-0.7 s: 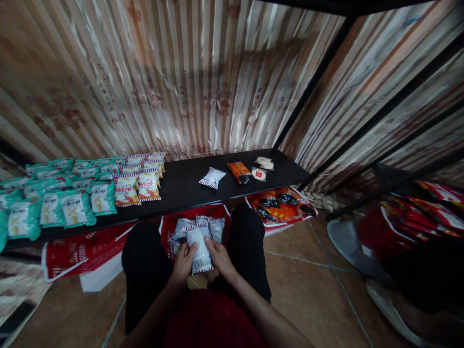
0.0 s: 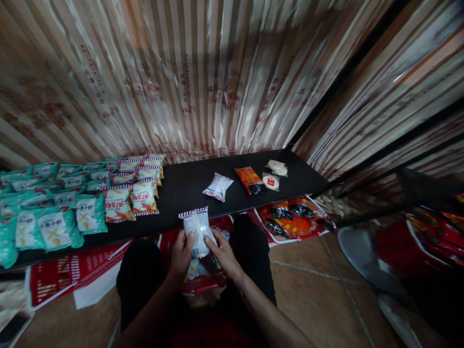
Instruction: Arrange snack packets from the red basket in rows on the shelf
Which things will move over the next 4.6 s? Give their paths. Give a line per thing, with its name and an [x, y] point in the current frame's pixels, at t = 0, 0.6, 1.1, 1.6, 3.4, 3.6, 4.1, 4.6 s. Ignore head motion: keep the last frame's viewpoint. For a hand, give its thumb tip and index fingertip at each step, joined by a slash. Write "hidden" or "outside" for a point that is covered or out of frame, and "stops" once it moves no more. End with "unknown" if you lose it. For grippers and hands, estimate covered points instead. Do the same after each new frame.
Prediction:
white snack packet with striped edges: [197, 232] [195, 224] [196, 222] [198, 205] [194, 194] [200, 178] [186, 167] [181, 165]
left hand: [195, 232]/[195, 230] [188, 228]/[187, 224] [186, 227]/[183, 220] [189, 211]/[190, 206] [193, 210]/[185, 208] [187, 180]/[192, 181] [179, 169]/[182, 174] [177, 177]/[173, 171]
right hand: [205, 238]/[203, 229] [200, 235]/[203, 228] [200, 231]/[202, 225] [202, 219]/[204, 207] [196, 196]/[195, 194] [197, 181]/[201, 179] [185, 169]/[189, 170] [181, 168]/[183, 167]

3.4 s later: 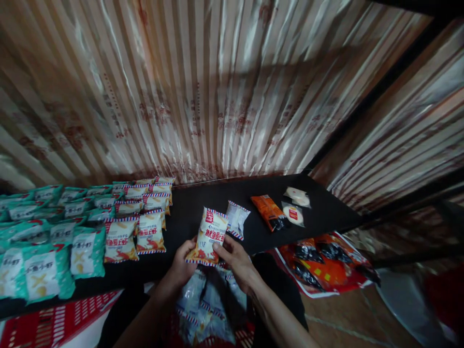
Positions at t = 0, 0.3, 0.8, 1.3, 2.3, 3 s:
white snack packet with striped edges: [210, 237] [215, 213] [197, 196] [190, 190] [183, 186] [183, 186]
left hand: [208, 259]/[198, 254] [201, 216]/[205, 216] [190, 199]/[193, 204] [186, 205]/[182, 198] stops
right hand: [214, 243]/[210, 236] [214, 220]/[217, 215] [197, 200]/[201, 199] [191, 196]/[193, 194] [186, 191]/[190, 184] [187, 190]/[191, 182]

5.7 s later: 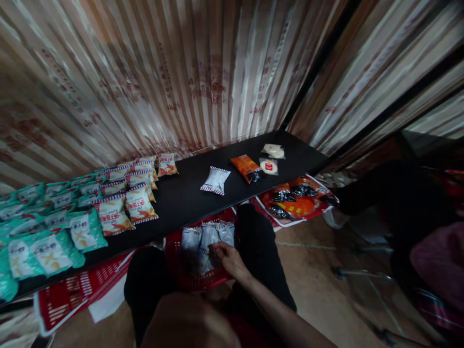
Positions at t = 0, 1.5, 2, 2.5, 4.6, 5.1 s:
white snack packet with striped edges: [208, 242] [205, 245] [207, 250] [210, 250] [200, 255] [190, 252]
left hand: [216, 278]/[216, 270] [194, 242]/[190, 240] [202, 249]/[199, 253] [202, 258]/[201, 255] [193, 245]/[197, 243] [181, 241]/[187, 242]
right hand: [218, 248]/[213, 248] [201, 246]/[199, 242] unknown

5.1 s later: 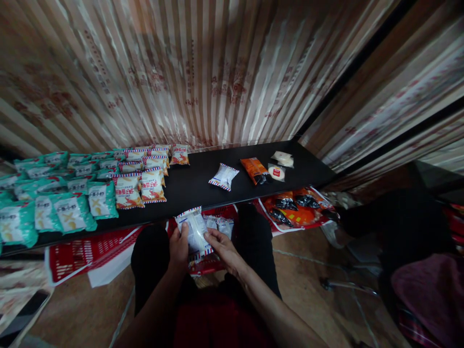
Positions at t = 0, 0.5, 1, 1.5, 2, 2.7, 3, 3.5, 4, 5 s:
white snack packet with striped edges: [194, 233] [199, 235] [201, 232] [198, 232] [196, 233] [197, 232] [196, 241] [200, 235] [197, 222] [198, 208]
left hand: [188, 222]/[191, 225] [189, 223]/[192, 228] [190, 227]/[193, 223] [186, 226]/[195, 222] [181, 233]/[191, 226] [193, 235]/[199, 232] [200, 247]/[202, 240] [187, 234]/[192, 228] [195, 229]/[195, 222] [192, 214]/[193, 211]
right hand: [205, 234]/[201, 233] [205, 235]/[206, 236] [205, 238]/[208, 237] [207, 237]/[205, 231] [204, 236]/[206, 227] [207, 239]/[210, 219] [205, 256]/[195, 230] [200, 242]/[202, 221] [197, 225]/[203, 210] [202, 210]/[199, 202]

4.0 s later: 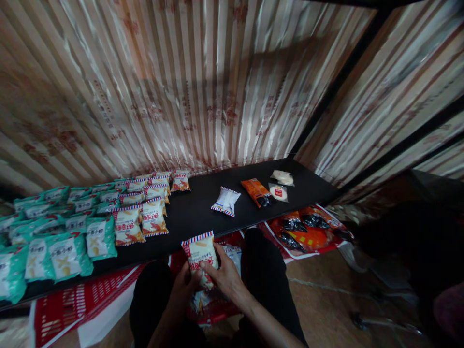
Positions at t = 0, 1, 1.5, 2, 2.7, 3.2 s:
white snack packet with striped edges: [202, 259] [201, 243] [193, 234] [191, 216] [186, 194] [181, 187]
left hand: [200, 269]/[199, 259] [195, 251]/[196, 245] [190, 241]/[188, 238] [184, 224]/[182, 222] [184, 217]/[181, 204] [181, 211]/[179, 196]
right hand: [202, 263]/[207, 243] [206, 247]/[202, 235] [196, 242]/[195, 229] [190, 223]/[192, 212] [189, 201]/[190, 192] [184, 194]/[185, 184]

